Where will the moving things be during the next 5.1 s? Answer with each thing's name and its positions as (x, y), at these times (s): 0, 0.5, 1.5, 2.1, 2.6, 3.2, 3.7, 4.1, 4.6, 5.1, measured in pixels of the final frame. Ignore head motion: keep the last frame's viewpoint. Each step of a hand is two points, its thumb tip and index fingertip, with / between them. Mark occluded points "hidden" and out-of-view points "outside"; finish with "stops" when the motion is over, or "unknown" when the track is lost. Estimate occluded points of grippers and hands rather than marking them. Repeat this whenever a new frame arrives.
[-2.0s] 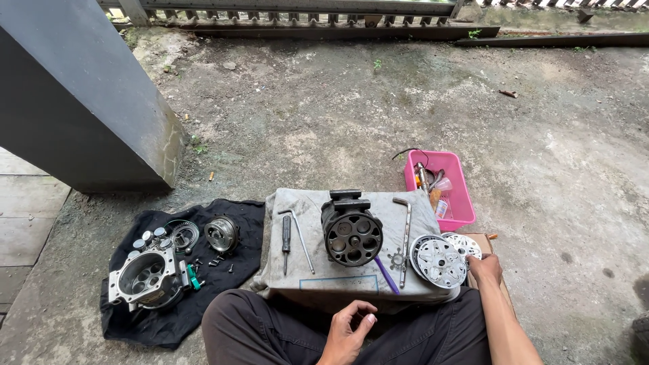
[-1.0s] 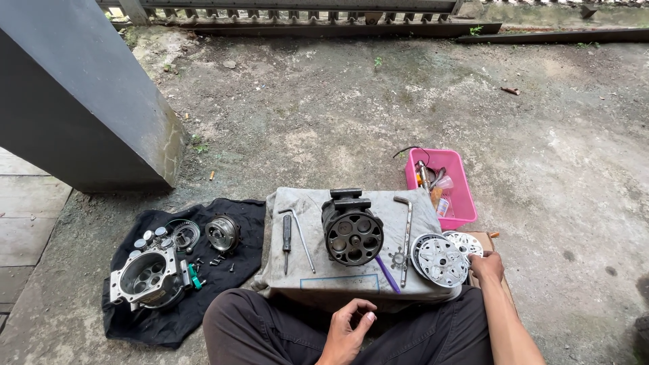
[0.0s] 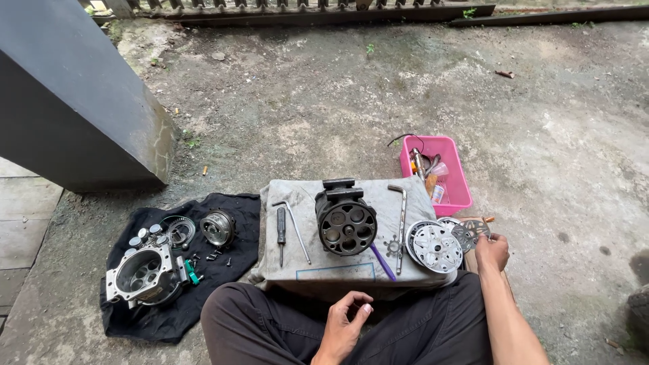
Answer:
thin dark slotted reed valve disc: (471, 234) (484, 227) (397, 284) (394, 298) (394, 302) (392, 302) (416, 293) (407, 288) (387, 289) (383, 284)
left hand: (368, 309)/(372, 302) (367, 310)/(372, 304) (395, 280)/(387, 267) (385, 285)/(383, 295) (379, 297)/(384, 288) (385, 312)/(387, 289) (301, 265)/(349, 245) (326, 265)/(366, 247) (364, 287)/(371, 270) (362, 286)/(365, 269)
right hand: (484, 235)/(490, 238) (498, 228)/(502, 230) (412, 291)/(417, 271) (401, 295)/(398, 290) (404, 297)/(396, 290) (406, 302)/(398, 294) (428, 297)/(427, 296) (421, 300)/(417, 295) (411, 303)/(406, 292) (419, 307)/(411, 279)

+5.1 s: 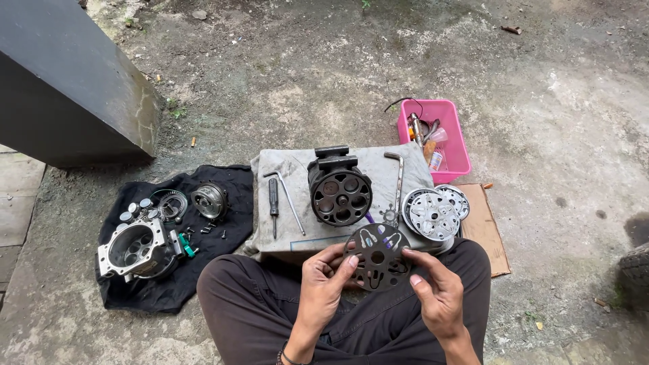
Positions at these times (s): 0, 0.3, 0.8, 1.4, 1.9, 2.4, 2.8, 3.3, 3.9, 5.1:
thin dark slotted reed valve disc: (377, 258) (374, 255) (374, 255) (375, 258) (376, 259) (374, 260) (372, 274) (371, 281) (369, 272) (367, 269)
left hand: (355, 260)/(359, 243) (353, 260)/(353, 241) (352, 261)/(352, 242) (353, 267)/(354, 253) (355, 266)/(349, 273) (348, 265)/(358, 264) (345, 275)/(348, 272) (345, 284)/(348, 282) (343, 278)/(345, 275) (341, 268)/(343, 265)
right hand: (414, 280)/(407, 252) (406, 275)/(416, 246) (406, 274)/(412, 249) (408, 269)/(415, 248) (409, 268)/(409, 247) (408, 266)/(404, 258) (401, 281)/(398, 283) (400, 288)/(397, 289) (397, 275)/(396, 272) (394, 277)/(393, 278)

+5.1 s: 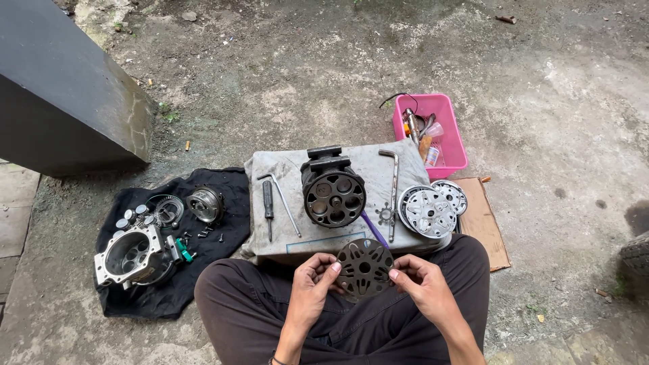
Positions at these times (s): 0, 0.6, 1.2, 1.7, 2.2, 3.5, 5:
thin dark slotted reed valve disc: (364, 268) (366, 268) (378, 260) (373, 261) (357, 242) (352, 249) (337, 207)
left hand: (338, 267)/(340, 264) (344, 272)/(348, 265) (328, 259)/(329, 283) (346, 265)/(346, 267) (330, 250)/(330, 245) (326, 258)/(325, 258) (311, 215)/(310, 217)
right hand: (392, 275)/(391, 276) (393, 271)/(391, 272) (405, 265)/(403, 264) (400, 265)/(398, 263) (386, 245)/(384, 244) (381, 248)/(380, 247) (365, 208)/(366, 206)

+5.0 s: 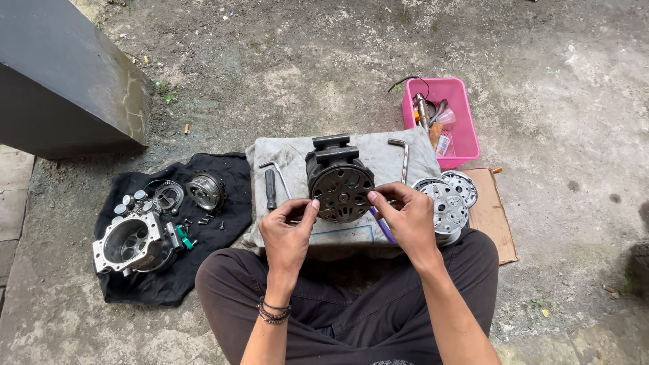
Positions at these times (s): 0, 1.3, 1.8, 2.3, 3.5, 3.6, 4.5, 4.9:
left hand: (316, 203)/(314, 204) (317, 205)/(314, 206) (315, 206)/(313, 209) (317, 205)/(313, 210) (321, 202)/(317, 208) (321, 202)/(316, 207) (322, 201)/(322, 196) (318, 201)/(301, 177)
right hand: (372, 196)/(373, 194) (371, 198)/(374, 194) (372, 197)/(374, 198) (366, 197)/(374, 201) (365, 195)/(375, 203) (365, 194)/(375, 202) (363, 194)/(371, 190) (363, 193)/(377, 172)

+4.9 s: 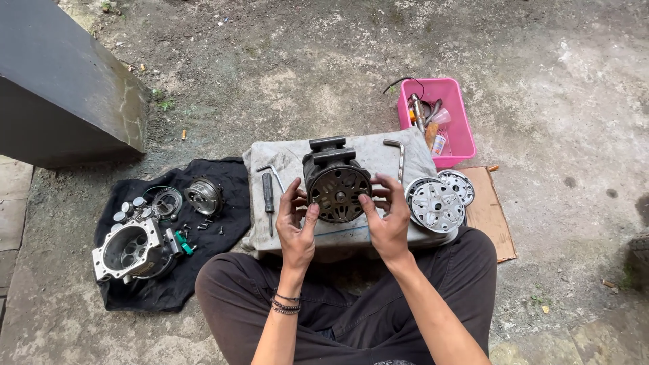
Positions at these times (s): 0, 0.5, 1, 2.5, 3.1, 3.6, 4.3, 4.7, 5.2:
silver perforated valve plate stack: (438, 205) (438, 205) (438, 205) (467, 206) (440, 204) (427, 203) (432, 205) (432, 205) (445, 203)
left hand: (317, 204)/(299, 180) (316, 204)/(306, 180) (300, 219)/(301, 205) (340, 251)/(347, 266) (351, 252)/(354, 268) stops
right hand: (361, 195)/(374, 175) (358, 196)/(366, 175) (389, 233)/(387, 229) (479, 219)/(475, 216) (448, 215)/(453, 215) (425, 212)/(439, 203) (431, 214)/(443, 200) (432, 214)/(440, 200) (441, 211)/(445, 206)

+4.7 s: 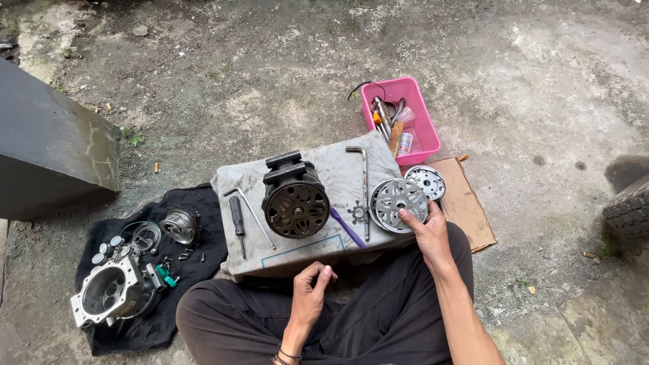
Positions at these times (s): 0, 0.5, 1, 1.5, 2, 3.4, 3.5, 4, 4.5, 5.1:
silver perforated valve plate stack: (400, 205) (412, 201) (425, 200) (409, 208) (412, 213) (425, 198) (430, 193) (402, 143) (390, 154) (391, 154)
left hand: (330, 268)/(335, 282) (328, 267)/(334, 278) (334, 268)/(339, 281) (398, 241)/(377, 209) (413, 238)/(387, 209) (412, 224)/(408, 208) (407, 222)/(406, 211) (377, 228)/(372, 243) (377, 227)/(373, 214) (386, 225)/(372, 198)
right hand: (402, 214)/(411, 198) (411, 210)/(415, 203) (420, 212)/(427, 198) (407, 220)/(428, 198) (415, 222)/(430, 200) (438, 202)/(443, 196) (444, 195)/(450, 192) (409, 145)/(419, 134) (399, 162)/(410, 146) (408, 197)/(414, 184)

